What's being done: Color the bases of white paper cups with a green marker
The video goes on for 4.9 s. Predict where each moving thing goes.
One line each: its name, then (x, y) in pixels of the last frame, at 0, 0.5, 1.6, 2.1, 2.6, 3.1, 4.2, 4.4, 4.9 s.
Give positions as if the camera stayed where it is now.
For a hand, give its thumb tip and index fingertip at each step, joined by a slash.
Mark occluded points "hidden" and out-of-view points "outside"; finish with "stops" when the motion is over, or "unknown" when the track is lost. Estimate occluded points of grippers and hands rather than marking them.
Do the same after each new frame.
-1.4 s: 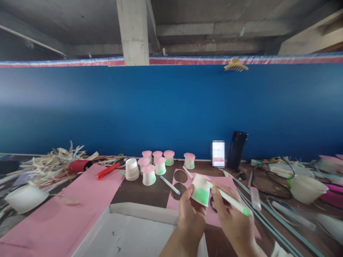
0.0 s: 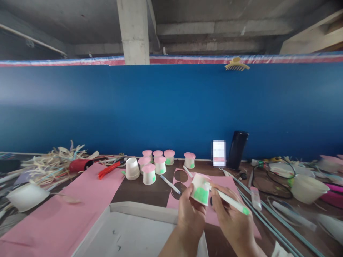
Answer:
white marker with green end: (228, 198) (228, 199) (235, 205) (226, 203) (225, 200) (226, 200) (228, 200) (230, 201) (232, 201)

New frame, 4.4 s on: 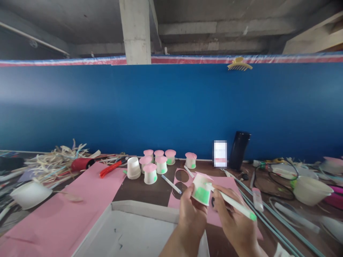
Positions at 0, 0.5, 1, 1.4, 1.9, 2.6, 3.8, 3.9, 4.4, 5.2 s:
white marker with green end: (232, 202) (234, 202) (232, 201) (232, 200) (232, 200) (232, 200) (230, 200) (230, 200) (241, 207) (234, 202)
right hand: (217, 196)/(215, 188) (218, 195)/(217, 185) (217, 194)/(215, 185) (217, 193)/(214, 185) (218, 194)/(215, 186) (218, 193)/(215, 187) (216, 194)/(213, 187) (215, 194)/(213, 187) (222, 198)/(222, 189) (218, 195)/(216, 187)

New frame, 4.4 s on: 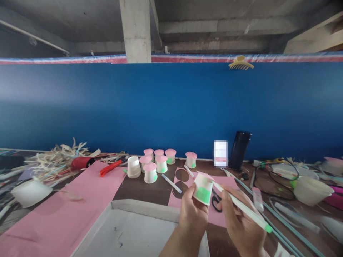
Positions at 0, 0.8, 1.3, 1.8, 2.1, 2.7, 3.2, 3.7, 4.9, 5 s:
white marker with green end: (242, 207) (235, 201) (233, 199) (233, 199) (233, 199) (234, 199) (245, 202) (219, 188) (223, 190) (225, 190)
right hand: (222, 198)/(223, 188) (219, 194)/(216, 187) (218, 193)/(216, 187) (218, 193)/(216, 186) (218, 193)/(216, 187) (218, 193)/(216, 187) (232, 190)/(229, 181) (210, 187)/(210, 178) (215, 186)/(209, 174) (218, 184)/(212, 172)

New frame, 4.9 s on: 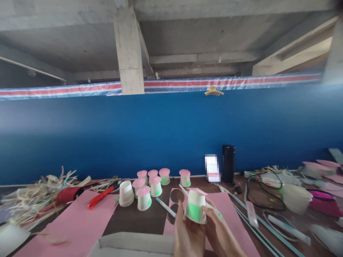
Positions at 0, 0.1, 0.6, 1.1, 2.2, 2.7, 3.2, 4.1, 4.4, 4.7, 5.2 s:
white paper cup with pink top and green patch: (196, 206) (198, 203) (200, 200) (197, 197) (194, 197) (199, 197) (200, 197) (196, 194) (196, 193) (194, 193) (190, 191)
white marker with green end: (213, 208) (216, 208) (219, 206) (221, 207) (218, 212) (223, 212) (223, 212) (222, 211) (221, 211) (220, 211) (226, 209)
left hand: (184, 201)/(190, 197) (187, 201)/(194, 197) (198, 213)/(198, 210) (195, 208)/(195, 207) (194, 209)/(194, 204) (194, 210)/(194, 208) (193, 208)/(193, 209) (194, 209)/(192, 208) (201, 209)/(200, 209) (202, 208)/(202, 206) (196, 204)/(196, 208)
right hand: (206, 204)/(200, 192) (208, 202)/(203, 190) (211, 200)/(205, 189) (212, 200)/(211, 193) (205, 206)/(205, 199) (208, 206)/(207, 202) unknown

